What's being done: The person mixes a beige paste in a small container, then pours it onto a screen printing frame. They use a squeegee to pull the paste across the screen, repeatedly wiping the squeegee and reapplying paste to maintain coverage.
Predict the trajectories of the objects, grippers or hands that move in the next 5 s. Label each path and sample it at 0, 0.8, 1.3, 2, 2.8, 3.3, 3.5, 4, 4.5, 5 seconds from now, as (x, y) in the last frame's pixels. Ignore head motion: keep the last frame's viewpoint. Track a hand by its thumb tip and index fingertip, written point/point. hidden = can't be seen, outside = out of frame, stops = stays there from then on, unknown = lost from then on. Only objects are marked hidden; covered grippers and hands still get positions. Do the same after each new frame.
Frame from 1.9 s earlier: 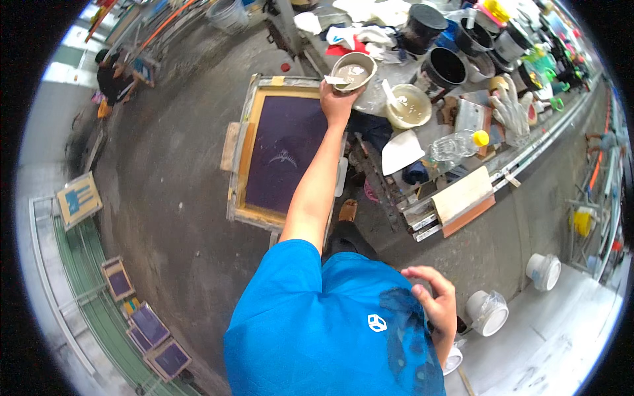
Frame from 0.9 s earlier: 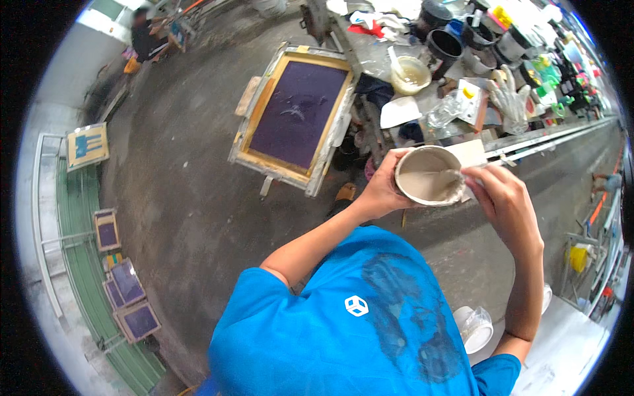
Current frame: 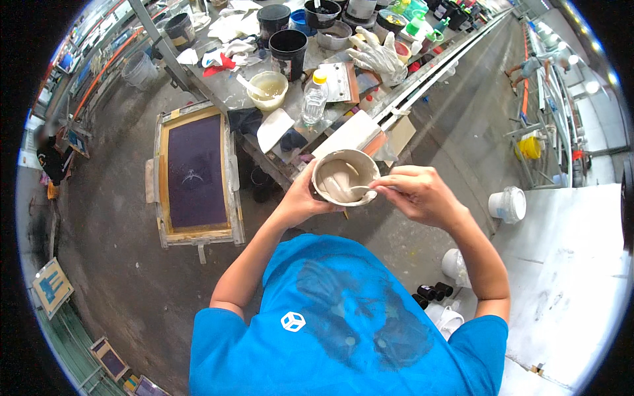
small container of beige paste: (346, 178) (336, 179) (277, 182) (290, 157) (283, 148) (246, 128) (246, 144) (289, 167) (336, 167) (344, 178)
flat mixing spatula: (357, 189) (350, 176) (261, 161) (283, 134) (285, 126) (244, 106) (246, 122) (295, 152) (352, 155) (344, 162)
clear bottle with yellow cap: (315, 99) (315, 99) (320, 104) (330, 138) (335, 128) (323, 93) (320, 95) (312, 98) stops
left hand: (343, 211)/(332, 156) (340, 209)/(323, 160) (286, 210)/(262, 170) (299, 183)/(269, 143) (297, 175)/(268, 137) (264, 152)/(229, 119) (263, 168)/(231, 139) (299, 195)/(280, 150) (336, 193)/(332, 148) (336, 204)/(339, 162)
right hand: (383, 193)/(372, 184) (366, 172)/(362, 169) (306, 111)/(326, 87) (356, 156)/(351, 117) (363, 146)/(344, 105) (314, 101)/(323, 87) (306, 103)/(322, 88) (299, 139)/(296, 129) (371, 166)/(360, 155) (363, 181)/(362, 169)

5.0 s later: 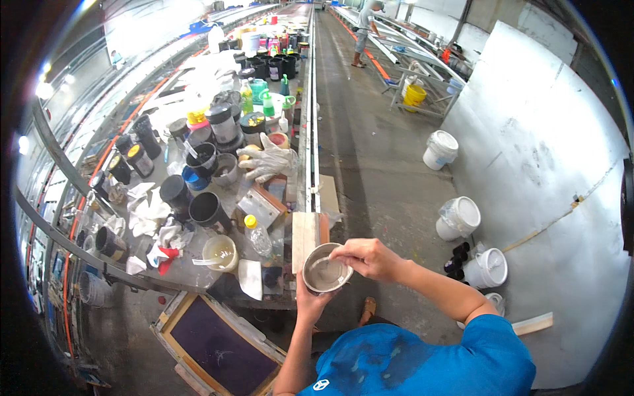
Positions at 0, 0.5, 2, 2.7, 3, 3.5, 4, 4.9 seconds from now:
small container of beige paste: (327, 268) (353, 288) (260, 382) (238, 383) (229, 382) (227, 383) (230, 386) (253, 378)
flat mixing spatula: (321, 262) (361, 282) (269, 382) (234, 391) (231, 386) outside (223, 385) (256, 387)
left hand: (339, 287)/(313, 261) (367, 308)/(341, 278) (281, 392)/(244, 380) (258, 392)/(225, 377) (251, 392)/(218, 378) (249, 394)/(215, 380) outside/(215, 382) (271, 389)/(237, 374)
right hand: (343, 263)/(335, 256) (375, 281)/(369, 275) (273, 374)/(266, 372) (235, 390)/(230, 386) (231, 385)/(230, 381) (232, 391)/(223, 390) (229, 383)/(222, 380) (254, 379)/(252, 377)

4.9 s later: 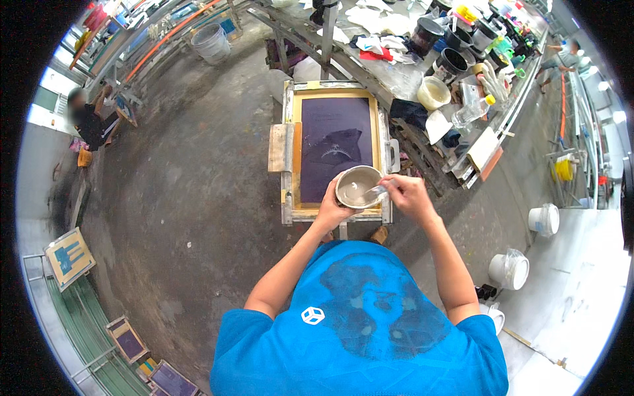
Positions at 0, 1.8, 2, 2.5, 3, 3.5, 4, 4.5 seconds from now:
flat mixing spatula: (373, 192) (355, 187) (366, 172) (367, 193) (364, 176) (361, 190) (358, 180) (369, 181)
right hand: (386, 184)/(383, 182) (377, 200)/(366, 191) (385, 188)/(375, 178) (388, 199)/(378, 189) (381, 195)/(371, 185) (381, 193)/(370, 186) (380, 190)/(369, 182) (386, 192)/(374, 182)

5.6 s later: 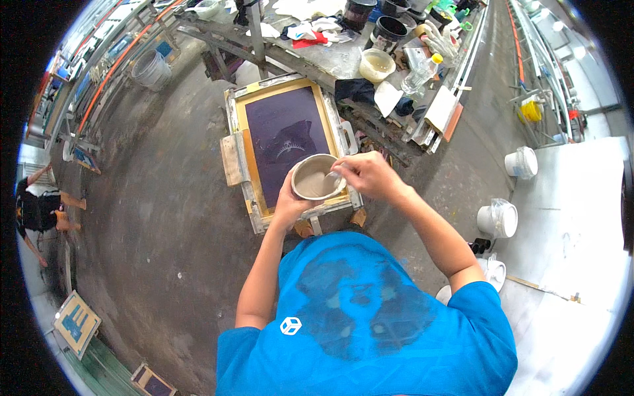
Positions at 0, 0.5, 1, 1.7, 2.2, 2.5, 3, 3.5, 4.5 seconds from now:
flat mixing spatula: (332, 175) (331, 161) (322, 179) (333, 166) (329, 167) (329, 164) (316, 174) (328, 176) (310, 175)
right hand: (340, 169)/(337, 166) (345, 166)/(341, 162) (340, 174)/(337, 172) (345, 168)/(343, 164) (342, 172)/(337, 168) (343, 172)/(339, 165) (341, 184)/(329, 177) (347, 182)/(335, 175) (342, 183)/(322, 180)

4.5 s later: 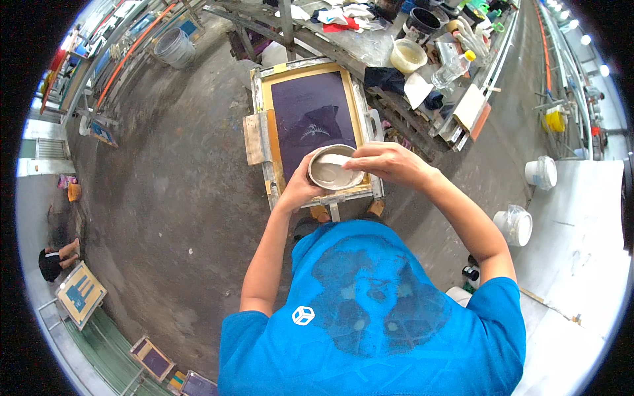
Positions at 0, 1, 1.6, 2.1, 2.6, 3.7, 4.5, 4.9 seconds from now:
small container of beige paste: (336, 167) (329, 172) (327, 169) (322, 169) (320, 167) (316, 168) (333, 153) (323, 156)
flat mixing spatula: (335, 160) (336, 160) (337, 158) (321, 178) (333, 161) (364, 160) (354, 151) (333, 156)
left hand: (335, 191)/(325, 148) (330, 192)/(316, 160) (330, 191)/(312, 161) (329, 192)/(310, 160) (327, 190)/(308, 158) (301, 185)/(306, 151) (310, 171)/(322, 134) (306, 175)/(312, 136)
right hand: (367, 171)/(348, 166) (346, 161)/(341, 158) (342, 160)/(338, 156) (337, 187)/(324, 184) (344, 164)/(335, 161) (374, 158)/(371, 153) (363, 163)/(358, 154) (349, 161)/(342, 153)

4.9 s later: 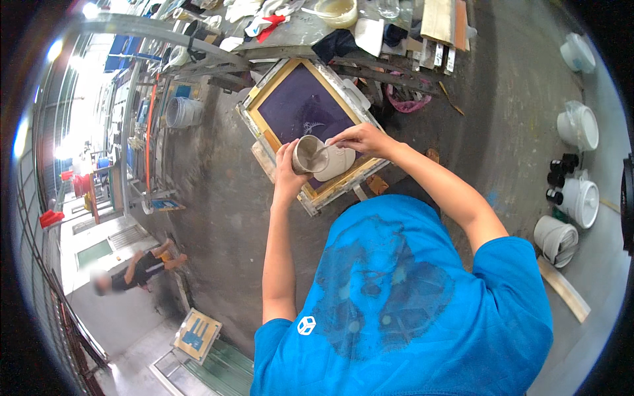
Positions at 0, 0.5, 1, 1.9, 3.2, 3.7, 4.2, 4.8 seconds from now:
small container of beige paste: (309, 155) (297, 161) (293, 163) (297, 109) (280, 31) (280, 31) (280, 31) hidden
flat mixing spatula: (321, 149) (317, 145) (317, 154) (297, 94) (307, 8) hidden hidden hidden
purple screen printing frame: (311, 127) (311, 127) (311, 127) (311, 127) (305, 141) (171, 197) (116, 161) (108, 90)
wooden squeegee with orange blade: (265, 159) (265, 159) (265, 159) (265, 159) (270, 178) (159, 239) (114, 211) (95, 120)
left hand: (313, 174)/(298, 140) (304, 177)/(302, 143) (306, 177)/(285, 148) (321, 114)/(301, 110) (266, 180)/(283, 175) (162, 236)/(176, 228) (122, 213)/(128, 214) (105, 121)/(110, 121)
right hand: (340, 145)/(330, 141) (327, 147)/(323, 145) (326, 156)/(320, 156) (375, 113)/(372, 100) (368, 111)/(373, 106) (212, 143)/(217, 142) (137, 115)/(142, 123) (130, 60)/(137, 61)

